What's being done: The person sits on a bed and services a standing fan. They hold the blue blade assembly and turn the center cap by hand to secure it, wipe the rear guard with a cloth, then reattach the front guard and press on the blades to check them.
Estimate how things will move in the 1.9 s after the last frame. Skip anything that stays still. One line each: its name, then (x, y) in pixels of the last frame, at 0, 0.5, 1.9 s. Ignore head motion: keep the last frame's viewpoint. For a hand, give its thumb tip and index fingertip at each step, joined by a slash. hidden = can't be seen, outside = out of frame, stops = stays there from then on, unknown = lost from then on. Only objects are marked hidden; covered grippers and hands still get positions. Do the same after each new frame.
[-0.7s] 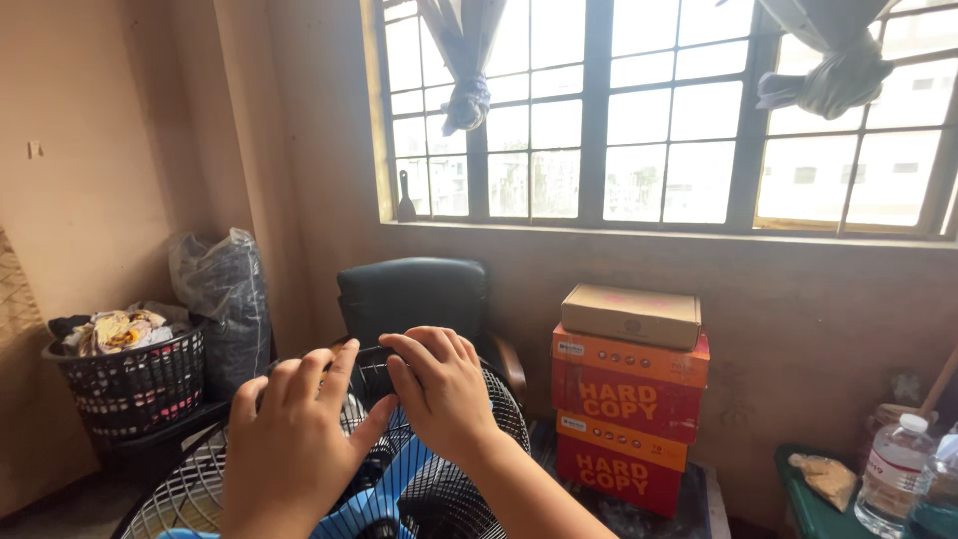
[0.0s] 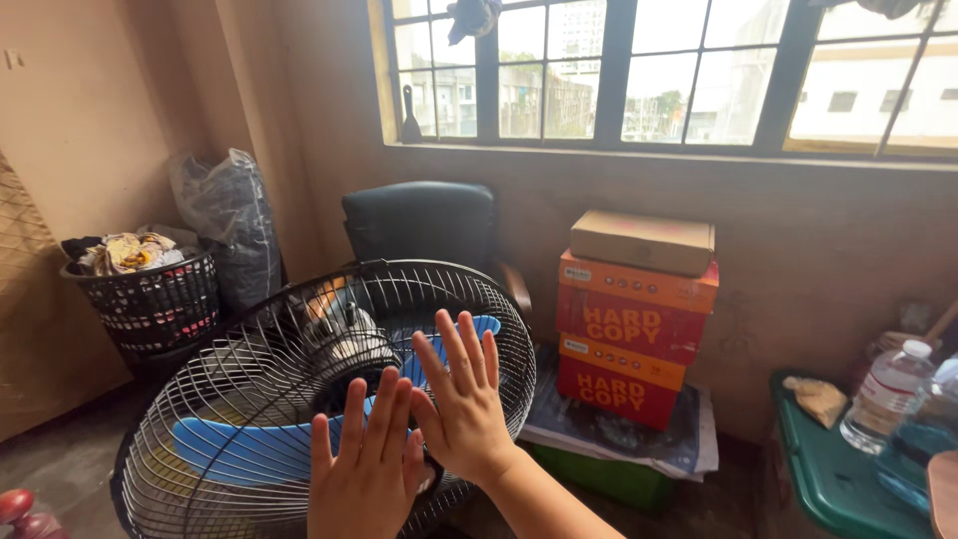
left hand: (414, 433)/(399, 379) (417, 506)/(417, 457) (338, 487)/(271, 441)
right hand: (416, 393)/(418, 336) (427, 481)/(414, 435) (412, 412)/(443, 350)

